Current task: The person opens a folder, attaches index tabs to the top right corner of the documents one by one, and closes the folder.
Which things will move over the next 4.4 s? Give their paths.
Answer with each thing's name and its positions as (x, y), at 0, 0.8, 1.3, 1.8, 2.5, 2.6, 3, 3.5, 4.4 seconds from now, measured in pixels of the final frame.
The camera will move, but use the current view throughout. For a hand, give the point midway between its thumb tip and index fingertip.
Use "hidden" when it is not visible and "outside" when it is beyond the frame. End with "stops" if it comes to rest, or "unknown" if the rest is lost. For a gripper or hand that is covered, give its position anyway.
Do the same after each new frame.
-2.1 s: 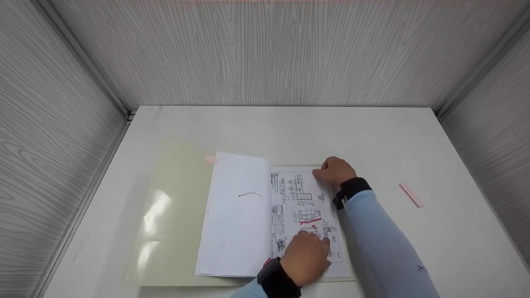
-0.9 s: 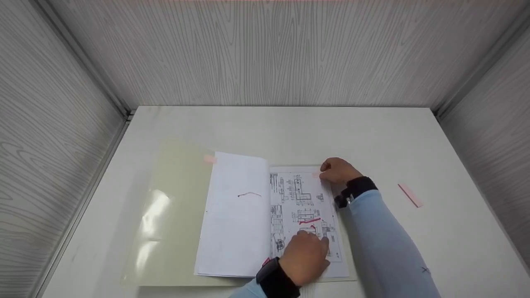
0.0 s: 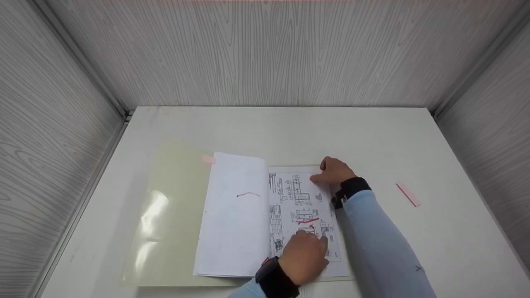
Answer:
pink index tab: (320, 175) (320, 175) (320, 175) (317, 178) (311, 158) (310, 158) (269, 151) (228, 149) (208, 160)
drawing sheet with curved red mark: (304, 219) (304, 219) (303, 212) (299, 209) (306, 214) (307, 215) (279, 195) (249, 209) (233, 214)
left hand: (322, 249) (315, 233) (305, 224) (303, 223) (301, 218) (299, 216) (300, 213) (317, 241) (288, 206)
right hand: (314, 170) (314, 190) (312, 198) (309, 197) (318, 185) (312, 187) (289, 205) (274, 220) (269, 228)

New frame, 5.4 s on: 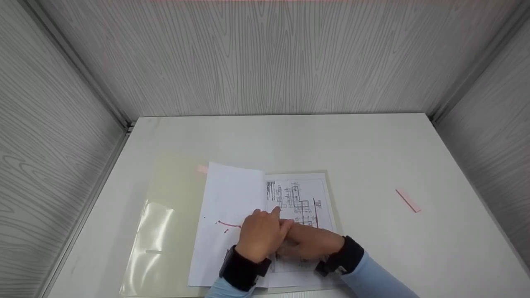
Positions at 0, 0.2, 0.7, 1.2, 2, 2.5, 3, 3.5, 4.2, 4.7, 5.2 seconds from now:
pink index tab pad: (408, 200) (408, 200) (408, 200) (408, 200) (400, 192) (358, 176) (304, 221) (302, 216) (305, 211) (312, 210) (311, 211)
left hand: (282, 211) (284, 211) (289, 214) (295, 218) (296, 220) (299, 217) (297, 217) (297, 215) (298, 210) stops
right hand: (266, 238) (270, 235) (334, 183) (400, 180) (398, 192) (349, 173) (298, 213) (306, 206) (300, 203) stops

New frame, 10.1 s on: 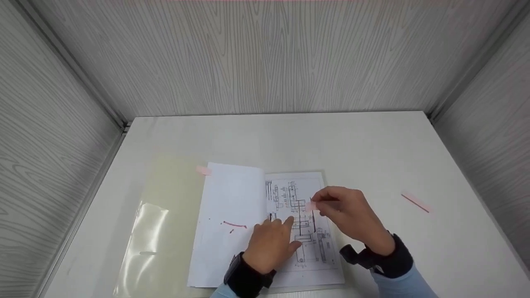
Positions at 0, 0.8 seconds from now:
pink index tab: (313, 206) (316, 192)
left hand: (293, 226) (284, 218)
right hand: (310, 200) (312, 184)

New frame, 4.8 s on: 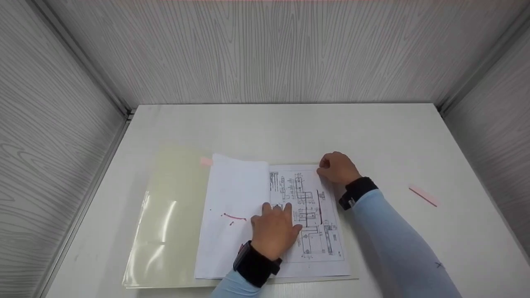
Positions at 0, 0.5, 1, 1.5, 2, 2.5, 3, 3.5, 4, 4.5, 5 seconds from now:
right hand: (317, 165) (315, 167) (320, 165) (315, 166) (317, 167) (318, 167) (311, 197) (310, 193) (309, 192) (307, 195) (309, 197)

